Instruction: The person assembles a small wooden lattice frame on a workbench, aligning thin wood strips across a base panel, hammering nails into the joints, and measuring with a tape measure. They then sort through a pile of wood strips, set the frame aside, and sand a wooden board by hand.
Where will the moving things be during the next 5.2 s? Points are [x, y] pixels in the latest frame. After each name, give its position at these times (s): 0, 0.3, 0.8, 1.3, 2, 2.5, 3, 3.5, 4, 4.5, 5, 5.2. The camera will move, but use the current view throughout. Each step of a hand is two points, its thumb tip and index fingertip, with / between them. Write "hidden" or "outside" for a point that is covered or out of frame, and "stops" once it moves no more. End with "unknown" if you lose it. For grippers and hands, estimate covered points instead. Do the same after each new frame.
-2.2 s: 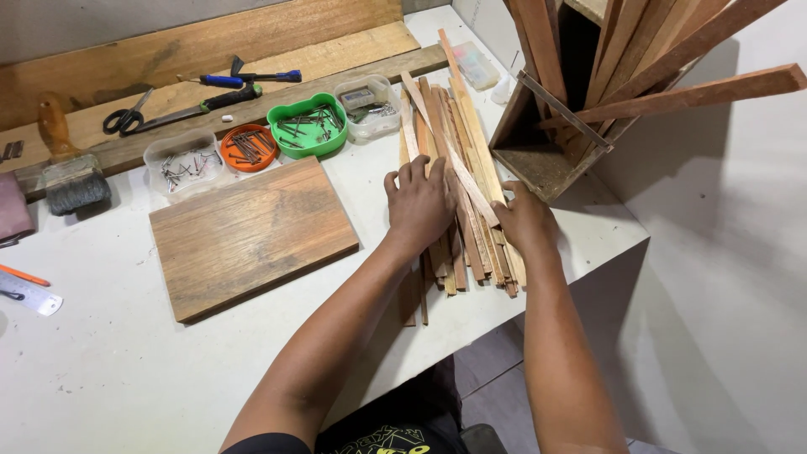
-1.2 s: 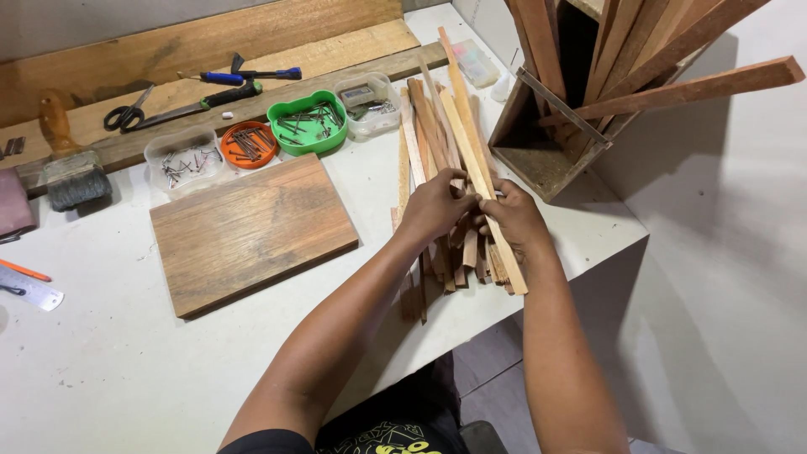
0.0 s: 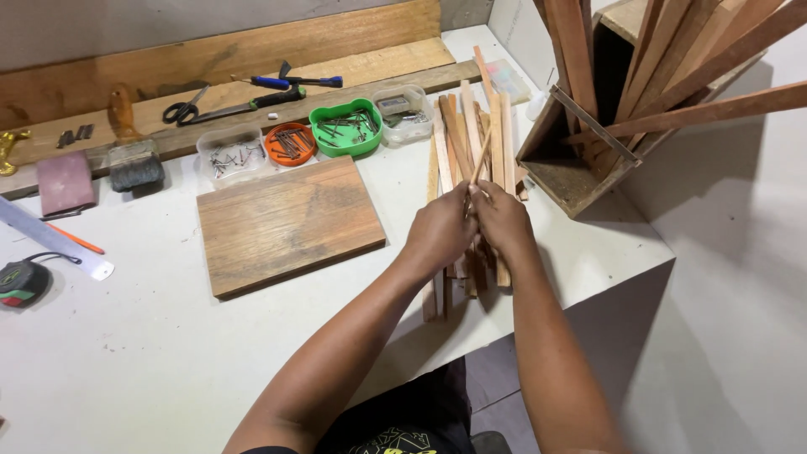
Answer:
pale yellow wood strip: [479, 170] [471, 152] [371, 147] [184, 188] [98, 297] [113, 306] [130, 305] stops
pale pinkish wood strip: hidden hidden hidden hidden hidden hidden hidden hidden [466, 141] [460, 149] [472, 153] [482, 148]
left hand: [469, 215]/[465, 187] [474, 222]/[460, 178] [373, 228]/[363, 195] [215, 269]/[196, 237] [95, 380]/[86, 339] [109, 383]/[98, 354] [141, 331]/[121, 297] [319, 261]/[315, 233] [439, 205]/[446, 191] [478, 218]/[464, 197] [468, 236]/[462, 200] [475, 229]/[461, 199]
right hand: [471, 189]/[477, 183] [474, 186]/[468, 172] [381, 215]/[374, 196] [212, 241]/[208, 203] [75, 260]/[89, 207] [95, 278]/[99, 243] [118, 265]/[124, 228] [319, 229]/[320, 201] [457, 219]/[468, 213] [507, 223]/[512, 203] [509, 222]/[521, 190] [523, 209]/[538, 186]

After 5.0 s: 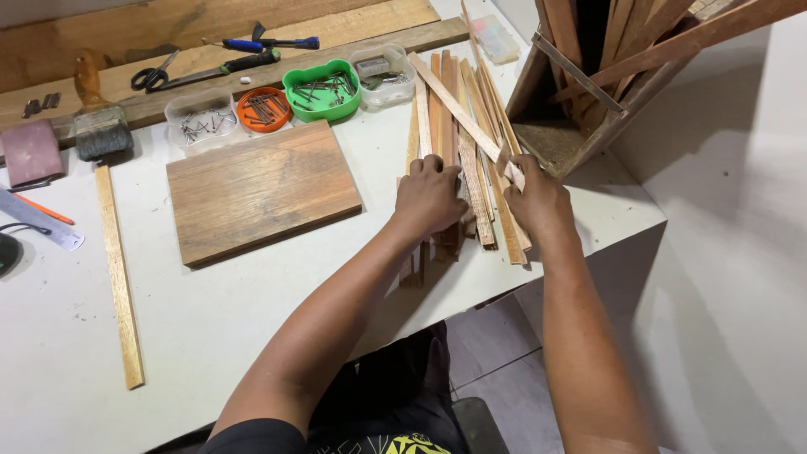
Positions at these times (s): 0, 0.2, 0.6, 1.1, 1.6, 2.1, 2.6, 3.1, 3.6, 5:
tan wood strip: hidden hidden hidden hidden hidden [500, 161] [479, 147] [476, 139] [466, 147] [454, 124]
pale pinkish wood strip: [467, 122] [477, 116] [464, 112] [460, 113] [466, 106] [459, 107] [459, 107] [459, 107] [459, 107] [443, 79]
left hand: [462, 209]/[457, 173] [469, 201]/[455, 171] [484, 213]/[483, 177] [489, 201]/[480, 174] [501, 221]/[487, 184] [492, 223]/[483, 181] [483, 170]/[478, 182] [484, 181]/[480, 169] [469, 202]/[450, 155] [451, 174]/[441, 137]
right hand: [504, 195]/[517, 162] [519, 181]/[536, 157] [515, 195]/[528, 151] [499, 216]/[509, 176] [523, 203]/[528, 170] [500, 210]/[518, 196] [494, 179]/[485, 173] [488, 184]/[489, 168] [480, 180]/[488, 147] [470, 126]/[480, 105]

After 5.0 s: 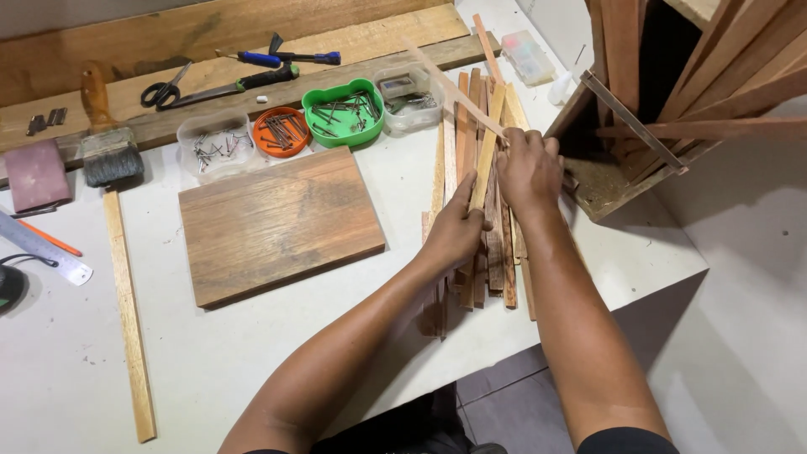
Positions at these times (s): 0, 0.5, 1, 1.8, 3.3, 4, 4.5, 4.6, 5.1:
tan wood strip: [485, 158] [459, 145] [474, 156] [334, 178] [90, 316] stops
pale pinkish wood strip: [477, 111] [487, 101] [518, 138] [502, 163] hidden hidden hidden hidden hidden
left hand: [479, 211]/[469, 168] [468, 196]/[452, 153] [481, 204]/[460, 159] [352, 230]/[327, 191] outside outside outside outside [46, 415]/outside
right hand: [500, 155]/[511, 133] [511, 143]/[518, 116] [502, 150]/[507, 144] [336, 175]/[331, 181] outside outside outside outside [6, 405]/outside

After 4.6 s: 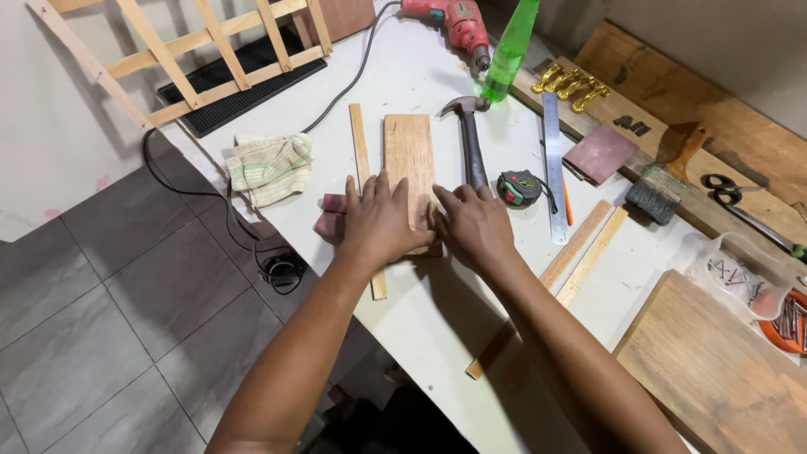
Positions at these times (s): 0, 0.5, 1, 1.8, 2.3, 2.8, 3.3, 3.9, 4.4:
tan wood strip: [538, 288] [538, 288] [538, 288] [532, 281] [487, 251] [434, 245] [427, 245] [429, 259] [424, 256]
small light wooden board: [411, 184] [418, 227] [426, 241] stops
left hand: [432, 244]/[405, 181] [429, 297]/[407, 233] [440, 308]/[416, 237] [506, 309]/[498, 294] [485, 278]/[475, 245] [429, 273]/[425, 242] [429, 285]/[417, 240] [431, 300]/[425, 237] [424, 296]/[417, 237]
right hand: [437, 213]/[440, 185] [433, 274]/[435, 244] [443, 282]/[446, 251] [521, 310]/[520, 289] [484, 266]/[482, 244] [434, 249]/[430, 229] [427, 251]/[424, 230] [437, 252]/[440, 236] [418, 253]/[435, 234]

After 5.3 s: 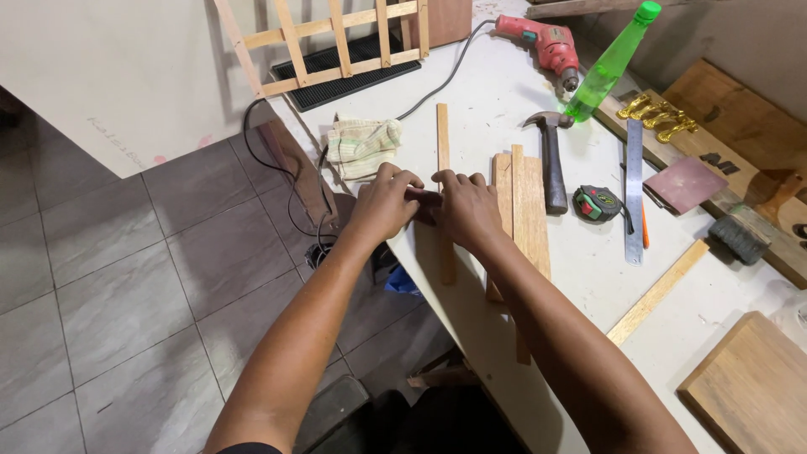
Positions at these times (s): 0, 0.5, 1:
folded maroon sandpaper: [424, 202] [502, 228] [515, 248]
left hand: [417, 208]/[418, 185] [481, 217]/[485, 212] [509, 250]/[501, 233]
right hand: [432, 215]/[440, 182] [517, 222]/[505, 207] [519, 260]/[512, 237]

